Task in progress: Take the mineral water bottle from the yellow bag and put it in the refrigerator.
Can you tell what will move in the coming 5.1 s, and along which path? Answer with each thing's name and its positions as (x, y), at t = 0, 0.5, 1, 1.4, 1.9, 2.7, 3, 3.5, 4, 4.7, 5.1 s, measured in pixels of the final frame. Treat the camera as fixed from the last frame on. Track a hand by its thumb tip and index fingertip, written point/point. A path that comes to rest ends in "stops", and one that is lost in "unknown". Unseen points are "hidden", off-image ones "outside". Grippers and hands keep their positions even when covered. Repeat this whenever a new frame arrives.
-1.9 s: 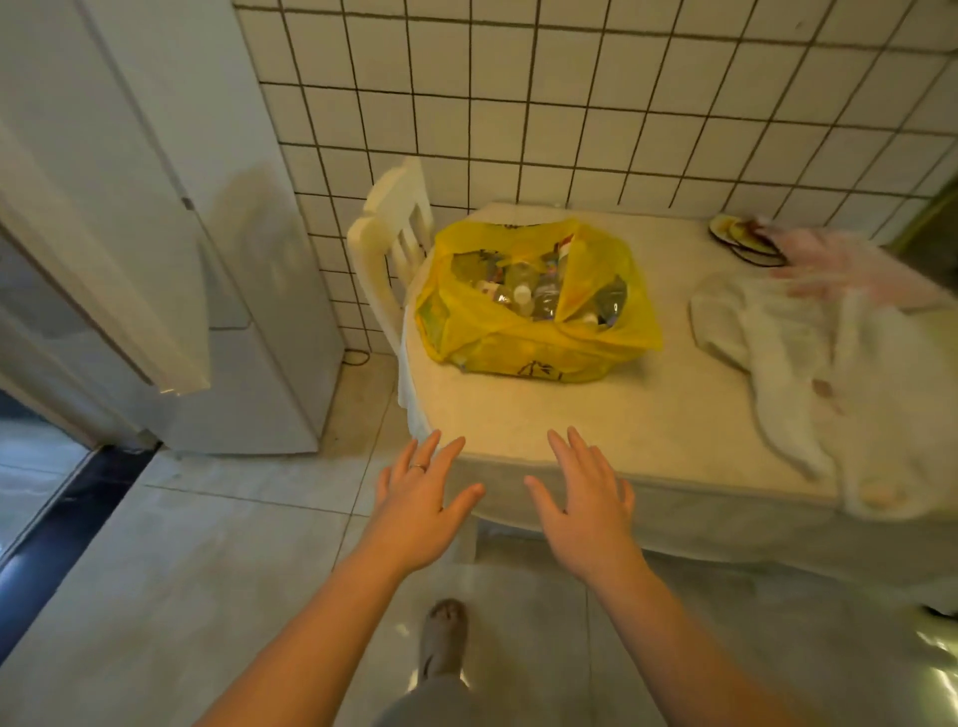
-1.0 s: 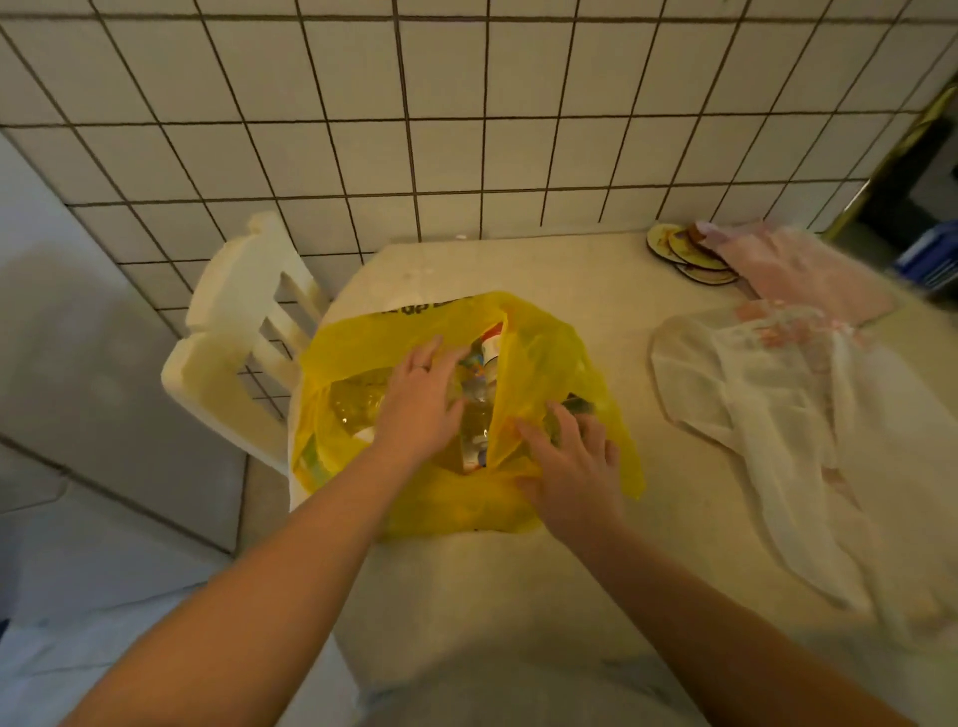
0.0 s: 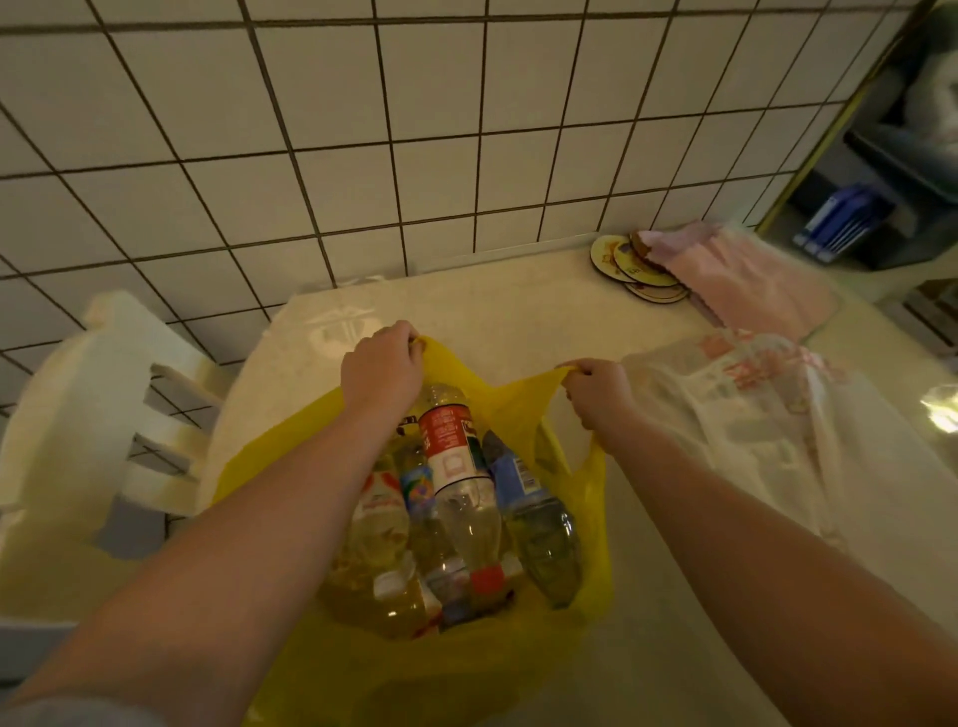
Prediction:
white-capped water bottle with red and white label: (380, 517) (380, 517) (394, 477) (390, 472) (346, 487) (375, 631) outside outside hidden hidden hidden
red-capped water bottle with red label: (461, 487) (461, 487) (463, 446) (464, 436) (474, 432) (561, 519) outside outside hidden hidden hidden
left hand: (414, 337)/(411, 341) (422, 373)/(412, 352) (415, 504)/(359, 463) (421, 520)/(341, 483) (325, 553)/(280, 514) outside outside unknown
right hand: (570, 377)/(554, 380) (554, 388)/(547, 346) (441, 508)/(466, 454) (449, 520)/(455, 440) (465, 503)/(486, 456) (693, 592)/(674, 615) outside unknown

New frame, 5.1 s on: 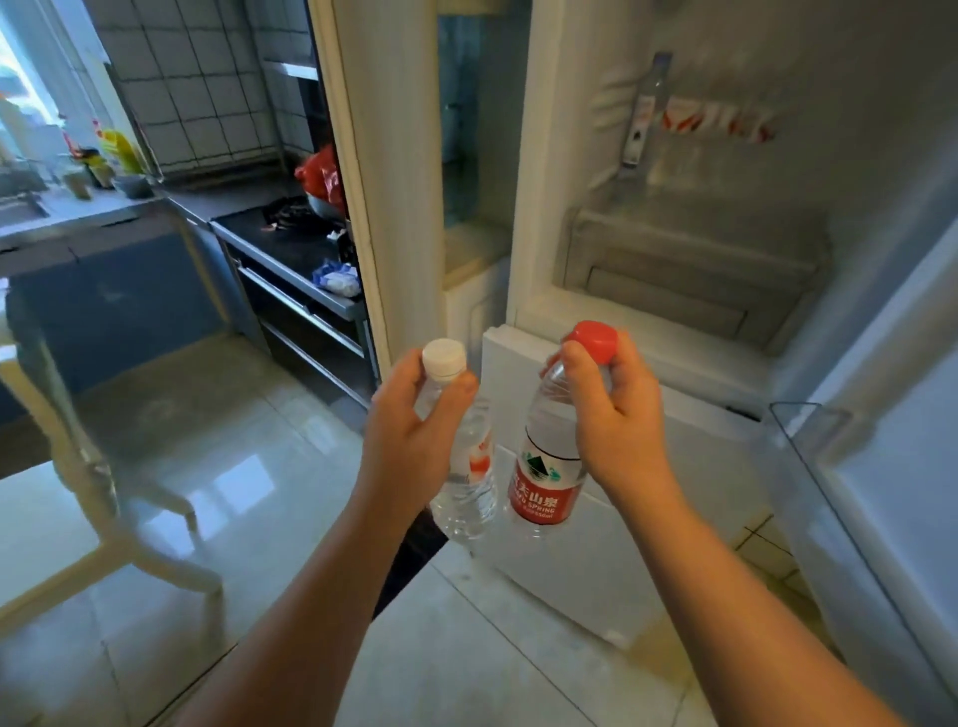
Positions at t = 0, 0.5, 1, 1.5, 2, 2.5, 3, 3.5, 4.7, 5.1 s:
white-capped water bottle with red and white label: (460, 445) (604, 210) (672, 104) (693, 118) (695, 124) (669, 115) (653, 104) (651, 104) (647, 121) (647, 121)
red-capped water bottle with red label: (555, 435) (673, 250) (741, 146) (740, 146) (744, 153) (784, 152) (822, 145) (804, 131) stops
left hand: (467, 371)/(459, 359) (627, 188)/(623, 182) (706, 78)/(708, 71) (728, 88)/(730, 78) (697, 198)/(682, 153) (671, 180)/(646, 153) (650, 166)/(635, 158) (645, 166)/(635, 163) (610, 332)/(597, 297) (551, 430)/(525, 381)
right hand: (564, 345)/(559, 346) (712, 185)/(706, 191) (789, 74)/(782, 79) (752, 83)/(760, 86) (699, 214)/(718, 191) (726, 204)/(760, 202) (768, 196)/(794, 202) (754, 191)/(763, 189) (641, 327)/(671, 303) (583, 424)/(612, 385)

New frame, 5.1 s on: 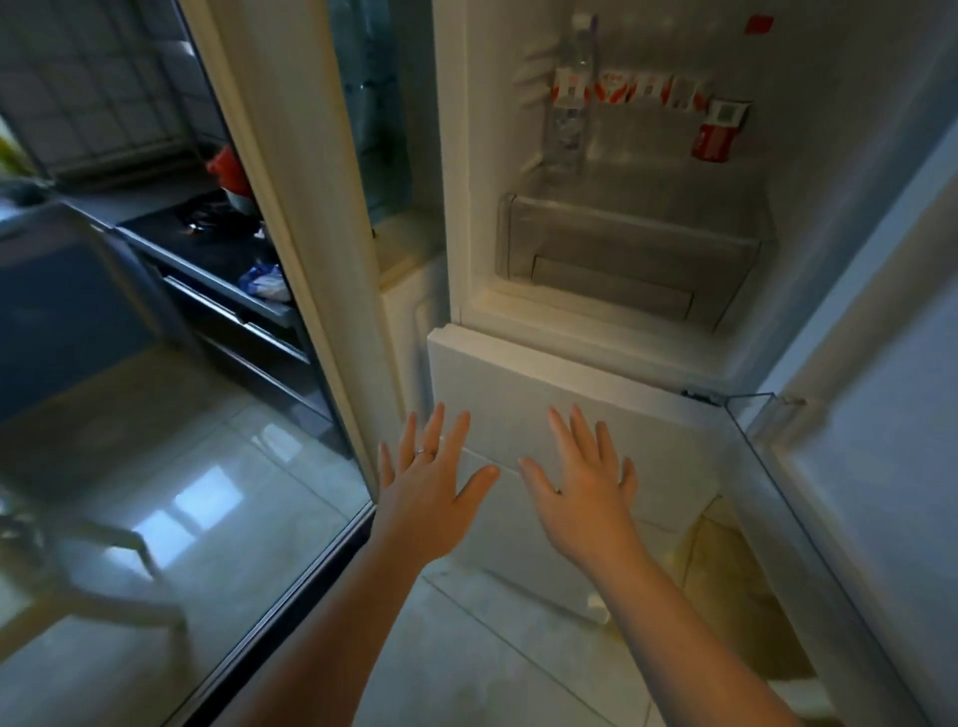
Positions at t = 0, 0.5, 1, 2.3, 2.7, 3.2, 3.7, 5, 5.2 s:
left hand: (493, 463)/(461, 406) outside/(402, 660) outside outside outside outside outside outside outside
right hand: (525, 453)/(554, 402) outside/(560, 672) outside unknown

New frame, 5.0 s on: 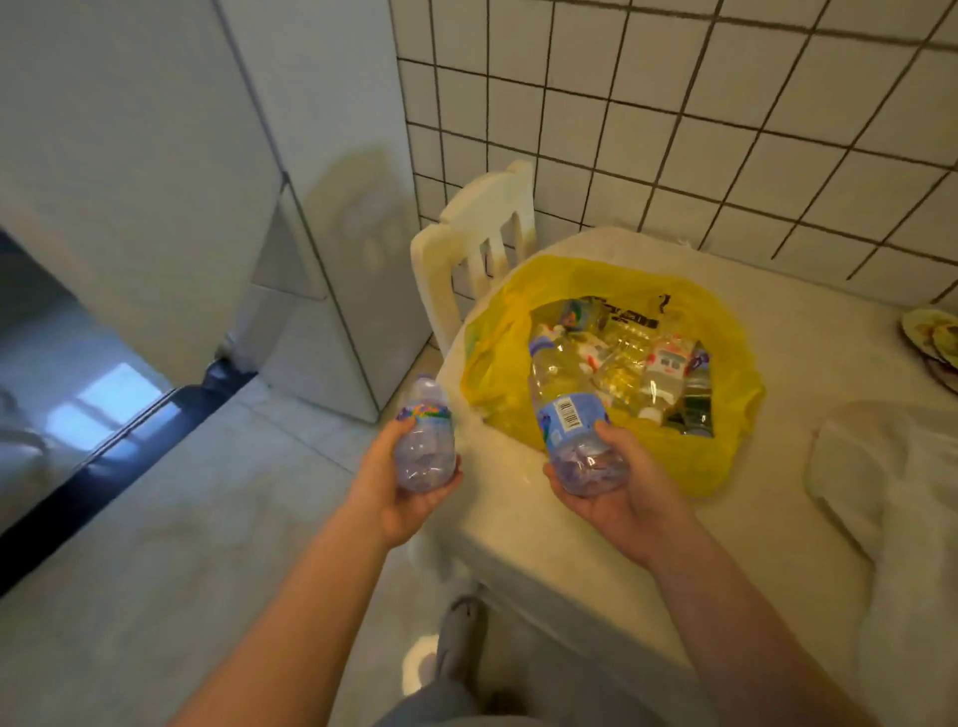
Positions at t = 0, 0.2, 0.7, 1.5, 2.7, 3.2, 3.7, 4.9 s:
purple-capped water bottle with colourful label: (425, 438) (345, 493) (11, 599) outside outside outside outside outside
purple-capped water bottle with blue label: (572, 420) (490, 457) (139, 544) outside (50, 57) outside outside outside
left hand: (421, 423)/(441, 433) (346, 484)/(375, 488) (27, 625)/(80, 597) outside outside/(37, 76) outside outside (212, 6)/(206, 4)
right hand: (586, 429)/(566, 434) (485, 477)/(469, 476) (115, 625)/(132, 574) outside (23, 56)/(65, 72) outside outside (231, 14)/(248, 10)

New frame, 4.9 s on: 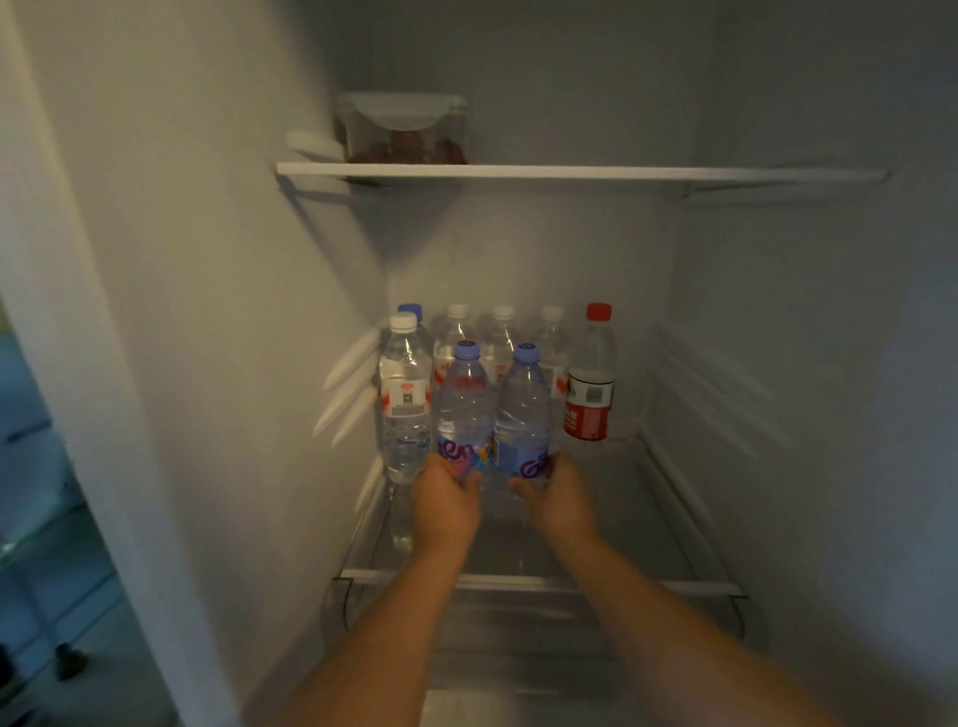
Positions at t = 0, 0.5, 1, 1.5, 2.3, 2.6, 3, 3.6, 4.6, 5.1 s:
left hand: (477, 477)/(460, 473) (469, 465)/(460, 465) (473, 555)/(462, 526) outside/(437, 652) unknown
right hand: (510, 483)/(533, 470) (501, 471)/(521, 456) (532, 559)/(544, 523) (531, 726)/(568, 634) unknown

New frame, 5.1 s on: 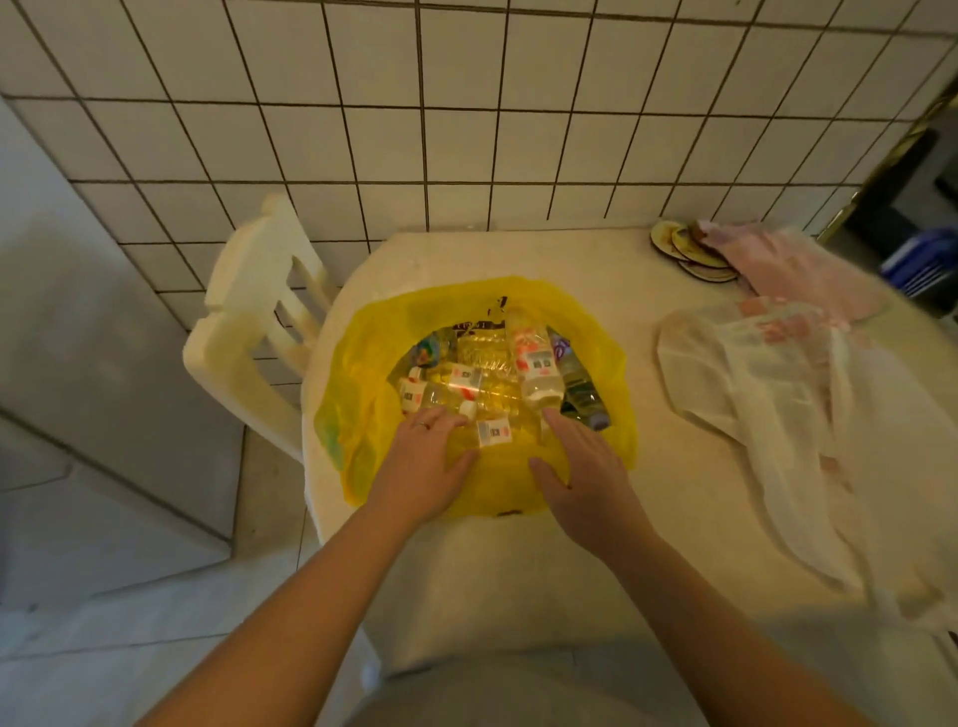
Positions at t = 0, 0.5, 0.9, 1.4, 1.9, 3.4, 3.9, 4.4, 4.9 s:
white-capped water bottle with red and white label: (415, 393) (416, 377) (418, 377) (441, 390) (440, 345) outside hidden hidden hidden
white-capped water bottle with red and white label: (534, 364) (535, 364) (533, 361) (552, 344) (569, 324) outside hidden hidden outside
left hand: (475, 450)/(464, 418) (431, 412)/(440, 376) (427, 414)/(445, 375) (431, 418)/(445, 368) (460, 355)/(440, 305) outside unknown
right hand: (532, 461)/(547, 410) (531, 409)/(552, 367) (525, 404)/(550, 350) (589, 326)/(591, 320) (616, 254)/(627, 242) outside unknown

